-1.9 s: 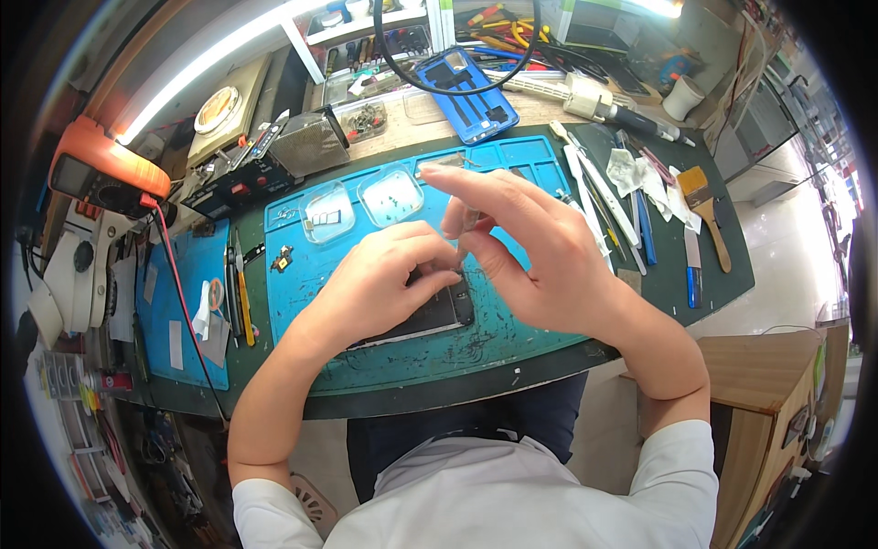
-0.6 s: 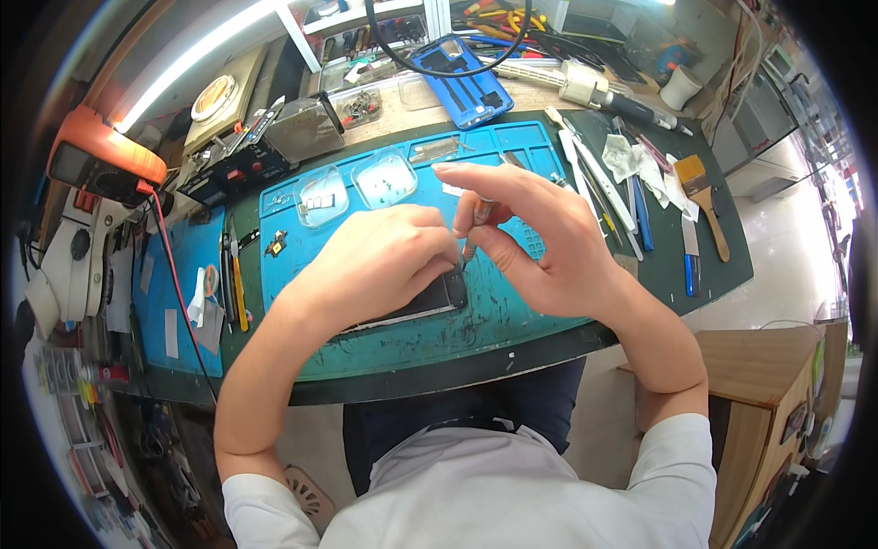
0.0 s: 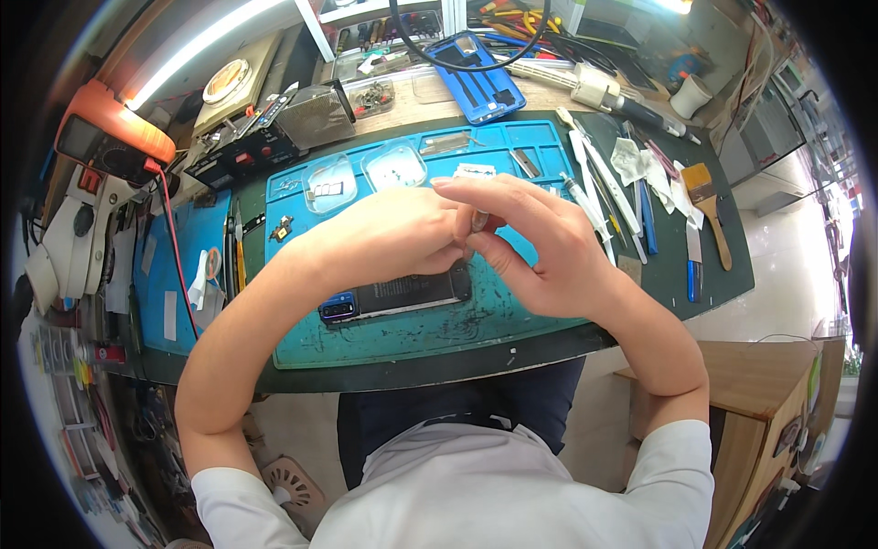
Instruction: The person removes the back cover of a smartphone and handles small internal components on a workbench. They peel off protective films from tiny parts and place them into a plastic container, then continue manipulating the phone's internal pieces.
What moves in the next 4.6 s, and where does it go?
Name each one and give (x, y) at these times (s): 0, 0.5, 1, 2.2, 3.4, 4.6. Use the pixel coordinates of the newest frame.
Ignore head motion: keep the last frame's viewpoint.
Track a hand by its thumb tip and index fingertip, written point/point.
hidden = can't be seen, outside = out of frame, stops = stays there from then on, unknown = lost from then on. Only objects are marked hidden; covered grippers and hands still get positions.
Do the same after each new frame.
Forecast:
opened black smartphone: (397, 291) (397, 291) (397, 291) (393, 285) (382, 289) (364, 282)
precision screwdriver: (476, 228) (469, 237) (481, 229) (481, 224) (457, 284) (454, 270)
left hand: (452, 257)/(442, 243) (396, 174)/(403, 159) (438, 239)/(462, 176) (463, 280)/(457, 251) (452, 298)/(469, 235) (471, 300)/(468, 248)
right hand: (479, 234)/(439, 186) (468, 251)/(437, 213) (478, 238)/(436, 186) (484, 228)/(450, 158) (455, 300)/(420, 253) (467, 272)/(408, 224)

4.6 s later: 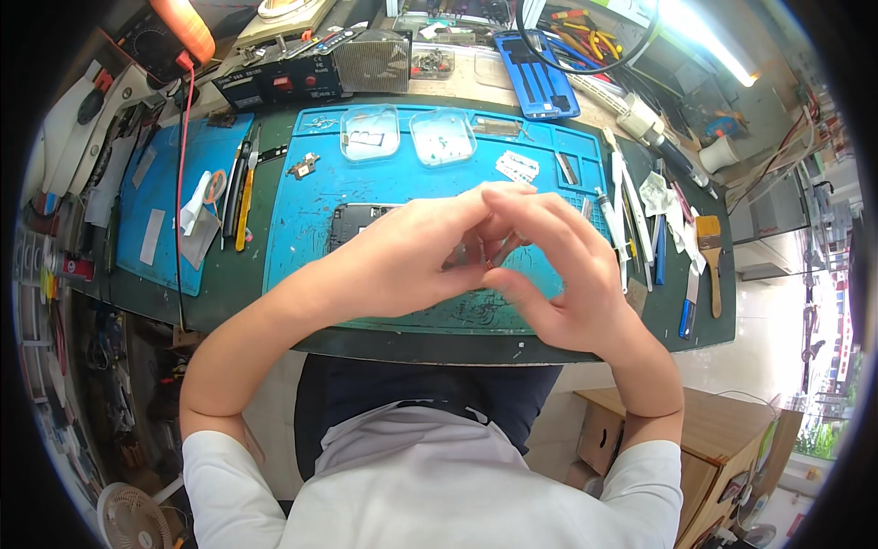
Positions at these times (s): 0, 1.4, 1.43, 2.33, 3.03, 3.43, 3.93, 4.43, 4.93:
opened black smartphone: (403, 240) (432, 254) (432, 254) (411, 234) (409, 234) (413, 240) (411, 243) (441, 233) (429, 194)
precision screwdriver: (503, 250) (517, 240) (518, 240) (524, 239) (520, 243) (533, 238) (645, 122) (590, 165) (590, 165)
left hand: (495, 286)/(503, 233) (466, 220)/(474, 194) (473, 245)/(483, 219) (508, 291)/(515, 232) (501, 288)/(510, 236) (492, 293)/(485, 257) (441, 139)/(443, 117) (447, 281)/(463, 200) (412, 166)/(439, 85)
right hand: (507, 256)/(478, 190) (512, 246)/(489, 194) (511, 247)/(489, 197) (511, 259)/(493, 199) (513, 256)/(485, 191) (527, 246)/(514, 174) (628, 141)/(647, 107) (625, 140)/(631, 136) (624, 216)/(622, 206)

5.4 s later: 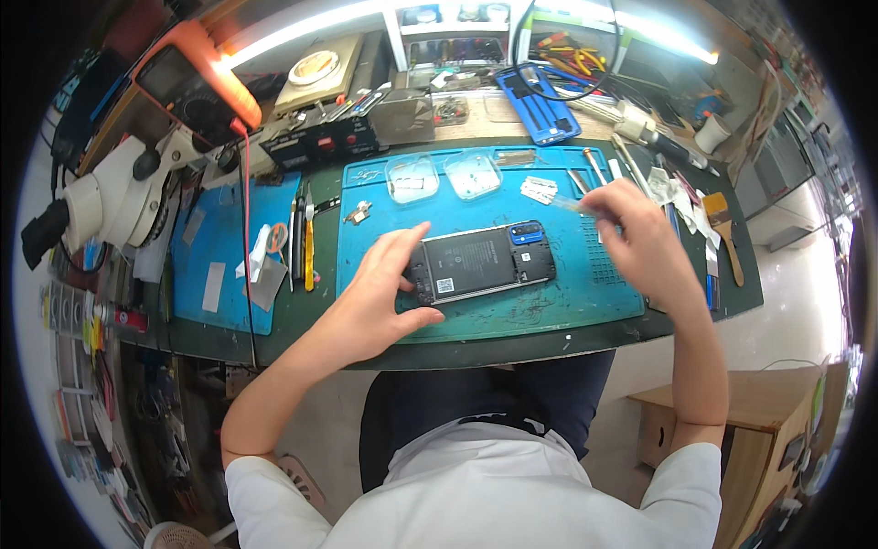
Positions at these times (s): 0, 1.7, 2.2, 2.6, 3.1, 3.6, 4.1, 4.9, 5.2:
metal tweezers: (576, 207) (453, 310) (448, 311) (456, 299) (478, 191) (488, 220) (516, 162) (504, 141) (561, 139)
small black phone speaker module: (421, 276) hidden (424, 283) (424, 284) (409, 201) (438, 208) (477, 151) (409, 173) (409, 173)
right hand: (599, 221)/(589, 211) (476, 317)/(483, 317) (475, 325)/(476, 322) (455, 307)/(463, 298) (464, 209)/(470, 192) (470, 227)/(465, 206) (498, 169)/(504, 155) (484, 149)/(495, 136) (570, 153)/(569, 142)

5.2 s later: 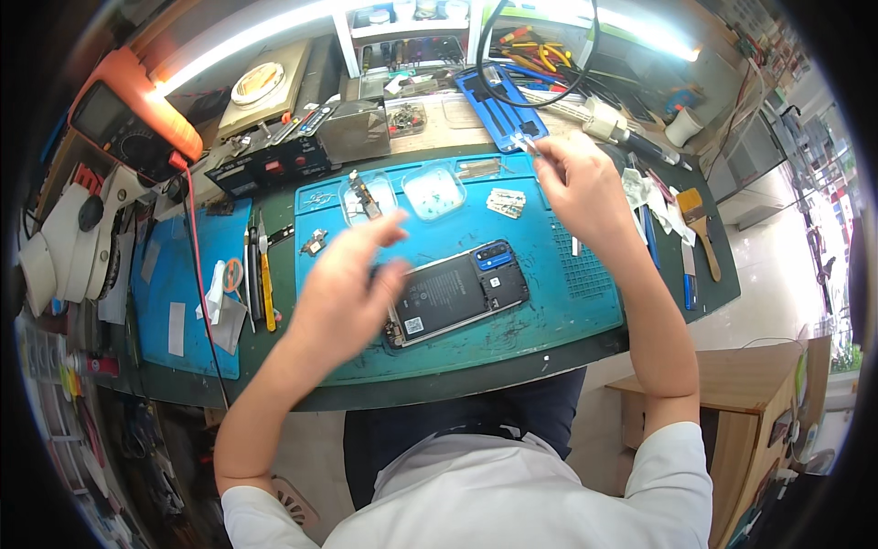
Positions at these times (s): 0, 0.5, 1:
metal tweezers: (528, 145) (512, 188) (486, 216)
left hand: (395, 267)/(395, 215) (453, 306)/(439, 255) (444, 299)/(466, 294)
right hand: (538, 161)/(536, 148) (518, 198)/(515, 189) (490, 225)/(494, 213)

